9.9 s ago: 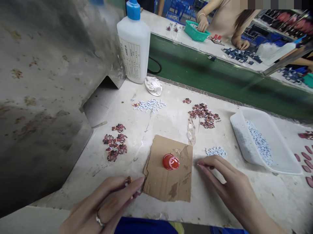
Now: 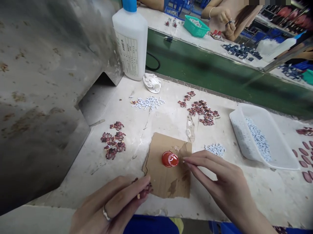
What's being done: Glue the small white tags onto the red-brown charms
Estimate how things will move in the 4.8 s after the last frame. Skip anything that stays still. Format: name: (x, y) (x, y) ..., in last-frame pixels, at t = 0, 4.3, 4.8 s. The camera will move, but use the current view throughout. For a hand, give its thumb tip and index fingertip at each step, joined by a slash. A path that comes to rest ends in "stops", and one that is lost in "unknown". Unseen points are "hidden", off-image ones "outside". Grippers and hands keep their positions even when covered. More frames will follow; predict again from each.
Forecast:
red-brown charm: (144, 189) (192, 93) (192, 93)
right hand: (190, 164)/(183, 165) (210, 168)/(207, 172) (203, 172)/(197, 174)

